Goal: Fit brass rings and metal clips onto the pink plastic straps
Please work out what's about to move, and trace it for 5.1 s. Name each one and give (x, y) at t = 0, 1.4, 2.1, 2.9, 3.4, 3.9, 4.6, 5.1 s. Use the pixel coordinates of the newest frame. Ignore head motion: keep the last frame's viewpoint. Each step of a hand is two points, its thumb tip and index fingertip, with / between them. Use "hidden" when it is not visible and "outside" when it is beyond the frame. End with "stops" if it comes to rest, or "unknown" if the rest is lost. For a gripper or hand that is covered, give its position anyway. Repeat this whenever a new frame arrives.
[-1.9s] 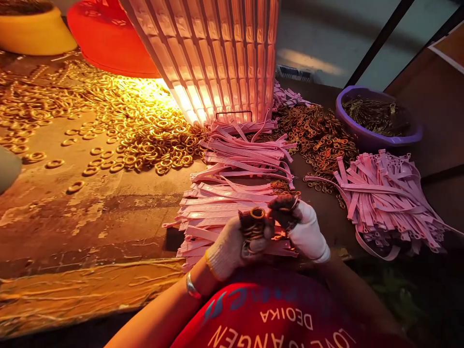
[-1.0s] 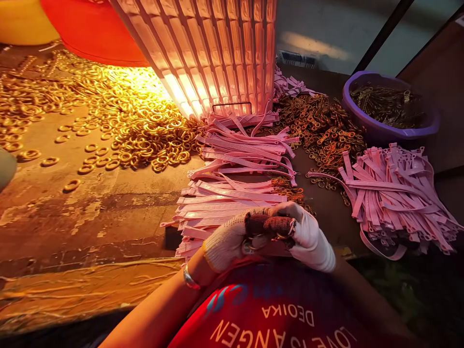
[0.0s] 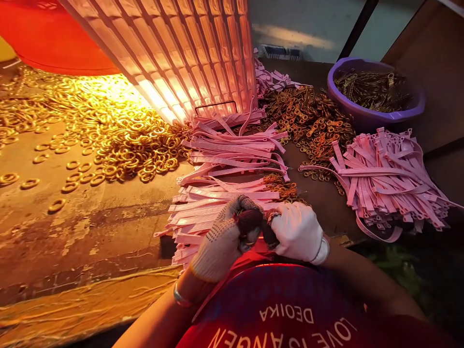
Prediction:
bunch of brass rings: (244, 242) hidden hidden hidden hidden hidden (256, 234) hidden
pink plastic strap: hidden (285, 164) (266, 205) (257, 216) (247, 221) hidden hidden hidden
metal clip: (266, 218) (305, 189) (269, 193) (266, 200) (285, 222) hidden hidden hidden
metal clip: hidden hidden hidden hidden hidden (308, 170) (275, 200) (276, 207)
left hand: (262, 214)/(252, 216) (281, 167)/(279, 169) (266, 193)/(257, 209) (258, 204)/(260, 210) (224, 223)/(232, 225) (246, 220)/(252, 219) (268, 200)/(263, 213) (271, 209)/(264, 220)
right hand: (265, 226)/(276, 229) (307, 199)/(301, 186) (279, 193)/(277, 199) (270, 208)/(270, 207) (285, 229)/(286, 223) (312, 175)/(309, 175) (278, 212)/(273, 207) (286, 219)/(282, 220)

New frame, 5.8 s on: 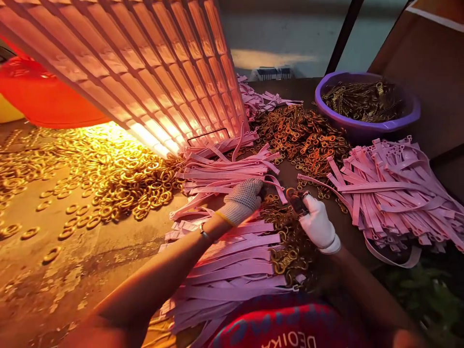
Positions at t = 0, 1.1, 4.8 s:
pink plastic strap: (276, 185) (210, 219) (220, 272)
metal clip: (293, 195) (251, 221) hidden
left hand: (264, 195)/(267, 194) (242, 226)/(231, 239) (169, 196)/(171, 196)
right hand: (298, 210)/(289, 204) (259, 223)/(260, 232) (280, 139)/(274, 137)

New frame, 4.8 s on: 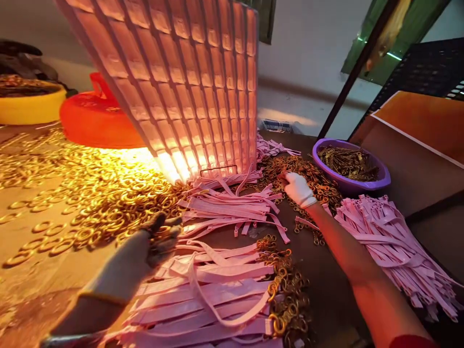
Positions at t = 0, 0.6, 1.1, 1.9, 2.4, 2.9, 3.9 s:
bunch of brass rings: hidden (212, 276) (180, 284) (178, 290) (207, 296) hidden hidden
metal clip: hidden hidden (252, 228) (236, 238) (234, 253) (245, 257) (298, 236)
left hand: (175, 226)/(180, 226) (232, 238)/(231, 246) (199, 251)/(199, 250) (200, 249)/(197, 257) (230, 257)/(227, 267) (238, 263)/(234, 267) (285, 238)/(287, 236)
right hand: (286, 184)/(280, 181) (304, 201)/(299, 200) (263, 237)/(250, 232) (240, 237)/(235, 231) (239, 260)/(227, 242) (248, 266)/(244, 268) (305, 250)/(299, 247)

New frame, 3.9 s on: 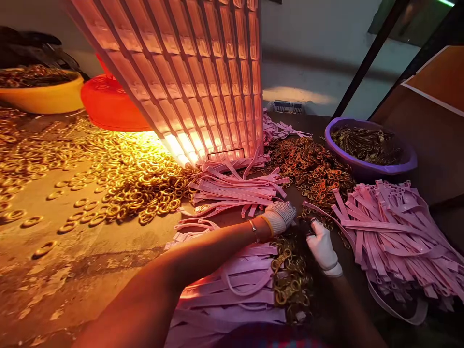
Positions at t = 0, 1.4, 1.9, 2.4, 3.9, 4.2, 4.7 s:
pink plastic strap: hidden (225, 275) (172, 265) (184, 275) (256, 253) hidden hidden
metal clip: (304, 220) (271, 265) (272, 268) (267, 267) (266, 248) hidden hidden
left hand: (291, 221)/(293, 219) (191, 284)/(195, 279) (89, 311)/(85, 317) (149, 312)/(146, 311) (250, 250)/(255, 248) (246, 231)/(253, 238) (256, 238)/(257, 247)
right hand: (311, 234)/(305, 230) (276, 279)/(264, 266) (280, 281)/(268, 267) (274, 279)/(260, 265) (276, 259)/(276, 259) (304, 196)/(302, 193) (303, 186)/(300, 186)

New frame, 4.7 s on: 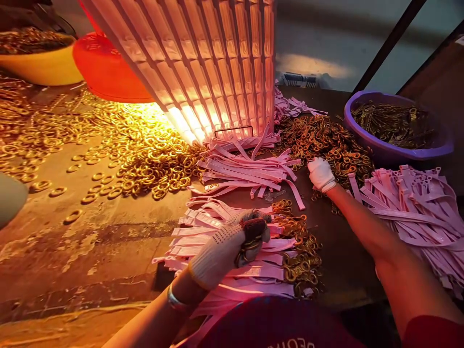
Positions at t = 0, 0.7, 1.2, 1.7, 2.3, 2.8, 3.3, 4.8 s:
bunch of brass rings: (248, 250) (250, 263) (255, 262) hidden hidden hidden hidden (241, 246)
pink plastic strap: hidden hidden hidden (280, 184) (276, 184) (250, 197) (244, 196) hidden
metal clip: (310, 164) (280, 224) (281, 227) (305, 204) (307, 216) (278, 219) (276, 223) hidden
left hand: (266, 219)/(268, 227) (272, 229)/(264, 244) (277, 230)/(267, 246) (283, 195)/(283, 192) (282, 191)/(279, 193) (275, 217)/(266, 229) (270, 222)/(265, 233) (256, 213)/(267, 211)
right hand: (314, 169)/(311, 169) (282, 240)/(277, 233) (277, 243)/(287, 247) (305, 212)/(301, 215) (307, 231)/(294, 210) (287, 220)/(283, 228) (287, 229)/(279, 222) (317, 187)/(306, 176)

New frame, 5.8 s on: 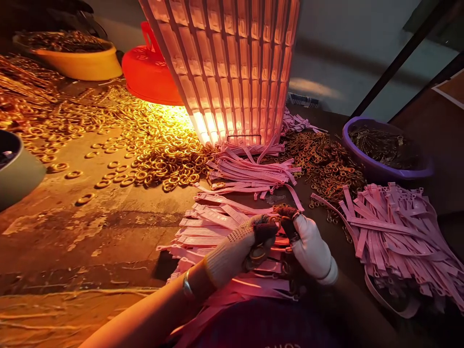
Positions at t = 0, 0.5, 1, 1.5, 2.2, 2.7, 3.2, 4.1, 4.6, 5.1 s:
bunch of brass rings: (257, 253) (256, 251) hidden hidden hidden hidden hidden (257, 235) (247, 250) hidden
pink plastic strap: hidden hidden (270, 185) (271, 187) (269, 216) (266, 212) hidden hidden hidden hidden
metal clip: (281, 221) (280, 223) (291, 209) (289, 212) (278, 215) (273, 218) hidden hidden hidden hidden
metal clip: hidden hidden hidden hidden hidden hidden hidden (275, 206) (276, 214) (279, 217)
left hand: (280, 225)/(272, 240) (279, 227)/(268, 235) (272, 189)/(267, 192) (273, 190)/(269, 190) (275, 222)/(271, 228) (271, 225)/(269, 233) (265, 209)/(264, 212) (270, 211)/(273, 210) (268, 221)/(270, 229) (270, 224)/(269, 225)
right hand: (286, 226)/(276, 213) (281, 240)/(282, 238) (292, 216)/(282, 210) (294, 228)/(281, 210) (286, 217)/(282, 225) (279, 227)/(278, 224) (301, 208)/(299, 205) (282, 221)/(272, 205) (277, 218)/(276, 206) (269, 224)/(267, 217)

